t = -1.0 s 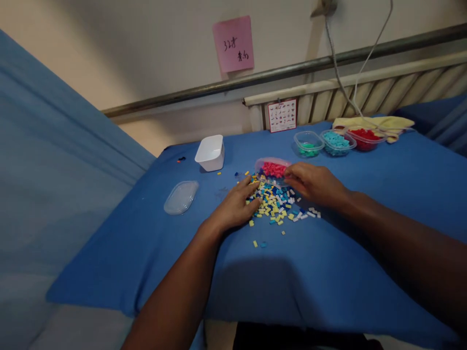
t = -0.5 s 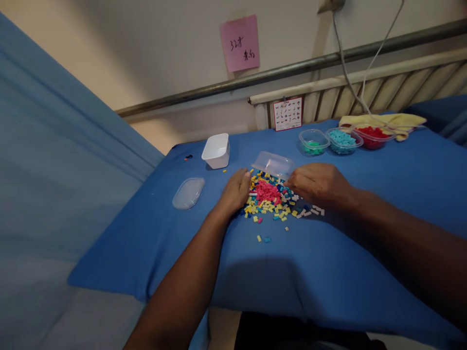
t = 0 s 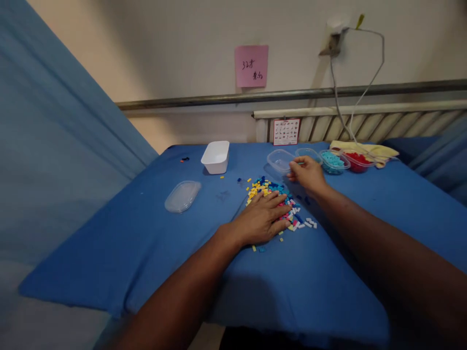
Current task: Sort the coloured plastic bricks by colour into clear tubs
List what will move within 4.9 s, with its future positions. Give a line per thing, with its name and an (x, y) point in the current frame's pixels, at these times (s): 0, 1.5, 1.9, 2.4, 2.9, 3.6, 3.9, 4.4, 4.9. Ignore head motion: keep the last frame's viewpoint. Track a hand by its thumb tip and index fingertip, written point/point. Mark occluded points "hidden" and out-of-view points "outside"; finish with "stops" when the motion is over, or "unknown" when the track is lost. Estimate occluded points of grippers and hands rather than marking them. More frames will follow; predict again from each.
clear plastic tub (green bricks): (308, 156) (283, 180) (273, 180) (306, 158) (300, 161) stops
clear plastic tub (turquoise bricks): (333, 161) (333, 161) (333, 161) (333, 161) (333, 161) (331, 165) (336, 182) (270, 196) (277, 183)
pile of mixed coloured plastic bricks: (274, 204) (275, 210) (275, 210) (274, 206) (276, 203) (276, 206) (274, 211) (273, 218) (273, 213)
left hand: (289, 225)/(292, 212) (262, 199)/(265, 198) (262, 193)/(266, 189) (299, 238)/(297, 209) (283, 212)/(284, 198) (282, 221)/(277, 220) (263, 199)/(262, 203) (253, 187)/(257, 183) (269, 199)/(268, 190)
right hand: (286, 162)/(289, 163) (295, 186)/(294, 191) (288, 186)/(287, 190) (310, 158)/(315, 154) (310, 164)/(315, 156) (337, 163)/(340, 163) (352, 176)/(357, 180) (288, 183)/(292, 183) (296, 175)/(298, 173)

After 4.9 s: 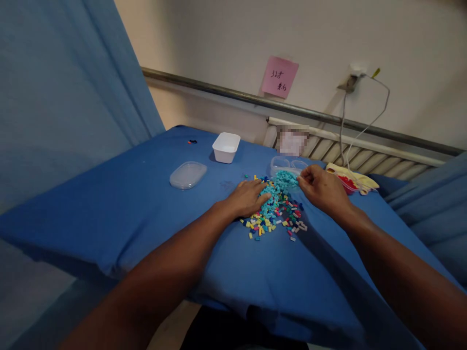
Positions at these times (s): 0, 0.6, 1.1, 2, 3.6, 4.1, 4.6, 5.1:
clear plastic tub (turquoise bricks): (286, 180) (295, 180) (308, 175) (345, 181) (326, 175) stops
clear plastic tub (red bricks): (347, 185) (347, 185) (347, 185) (347, 185) (351, 170) (284, 187) (275, 187) (276, 177)
pile of mixed coloured plastic bricks: (272, 208) (275, 208) (275, 209) (280, 203) (280, 207) (273, 211) stops
left hand: (271, 195)/(269, 188) (262, 209)/(260, 204) (275, 182)/(268, 177) (264, 219)/(266, 204) (251, 195)/(252, 183) (238, 188)/(243, 180) (245, 188)/(249, 182) (246, 188)/(248, 182)
right hand: (300, 179)/(301, 178) (296, 188)/(297, 187) (303, 187)/(303, 187) (340, 187)/(340, 192) (363, 175)/(368, 174) (293, 180)/(291, 176) (285, 177)/(284, 173) (283, 164)/(283, 161)

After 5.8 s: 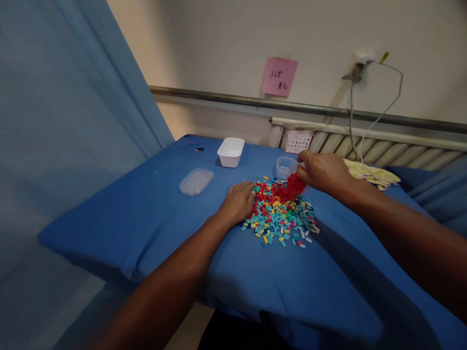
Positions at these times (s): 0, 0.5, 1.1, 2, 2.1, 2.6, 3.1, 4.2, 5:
clear plastic tub (red bricks): (291, 185) (284, 193) (292, 192) (351, 181) (355, 180) (363, 178) (361, 183) stops
pile of mixed coloured plastic bricks: (280, 213) (280, 213) (280, 213) (283, 204) (283, 203) (285, 204) (284, 206) (280, 210) (277, 213)
left hand: (254, 192)/(257, 184) (254, 191)/(257, 183) (256, 191)/(258, 185) (285, 205)/(277, 187) (292, 209)/(288, 192) (273, 194)/(268, 183) (308, 212)/(292, 193) (241, 217)/(251, 189) unknown
right hand: (299, 167)/(301, 161) (285, 178)/(286, 170) (295, 179)/(297, 180) unknown

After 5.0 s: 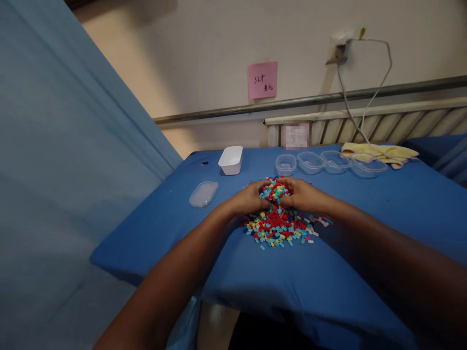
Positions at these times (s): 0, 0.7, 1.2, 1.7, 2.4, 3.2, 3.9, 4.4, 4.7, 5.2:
right hand: (280, 202)/(270, 183) (281, 182)/(281, 180) (266, 200)/(266, 190) (273, 197)/(264, 190) (295, 206)/(278, 187) (291, 222)/(284, 196) (275, 194)/(269, 177) (287, 194)/(271, 181) (300, 205)/(298, 187) (287, 202)/(281, 184)

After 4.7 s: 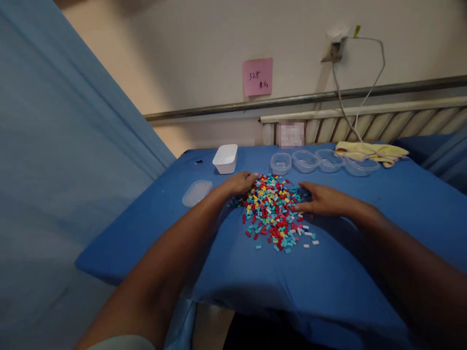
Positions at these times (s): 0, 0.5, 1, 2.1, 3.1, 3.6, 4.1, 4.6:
left hand: (259, 174)/(256, 182) (283, 172)/(276, 182) (283, 173)/(278, 185) (261, 181)/(262, 180) (287, 251)/(276, 205) (259, 179)/(253, 176) (266, 162)/(273, 174) (262, 172)/(275, 176)
right hand: (295, 204)/(293, 186) (282, 200)/(277, 183) (283, 199)/(271, 180) (272, 235)/(264, 197) (287, 183)/(286, 181) (272, 171)/(273, 182) (275, 159)/(264, 173) (275, 165)/(259, 177)

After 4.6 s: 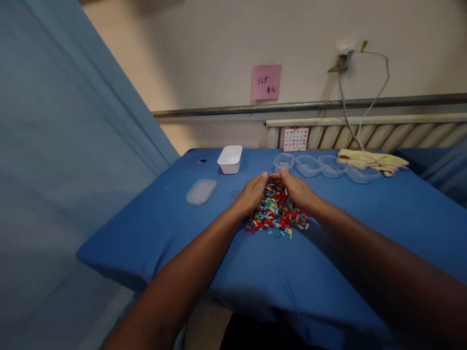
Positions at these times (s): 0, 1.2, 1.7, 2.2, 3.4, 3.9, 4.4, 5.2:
left hand: (268, 173)/(279, 178) (270, 182)/(272, 186) (293, 210)/(293, 201) unknown
right hand: (281, 168)/(263, 179) (284, 206)/(277, 196) (292, 181)/(280, 189) (262, 192)/(252, 187) (306, 178)/(296, 182) (305, 172)/(285, 176) unknown

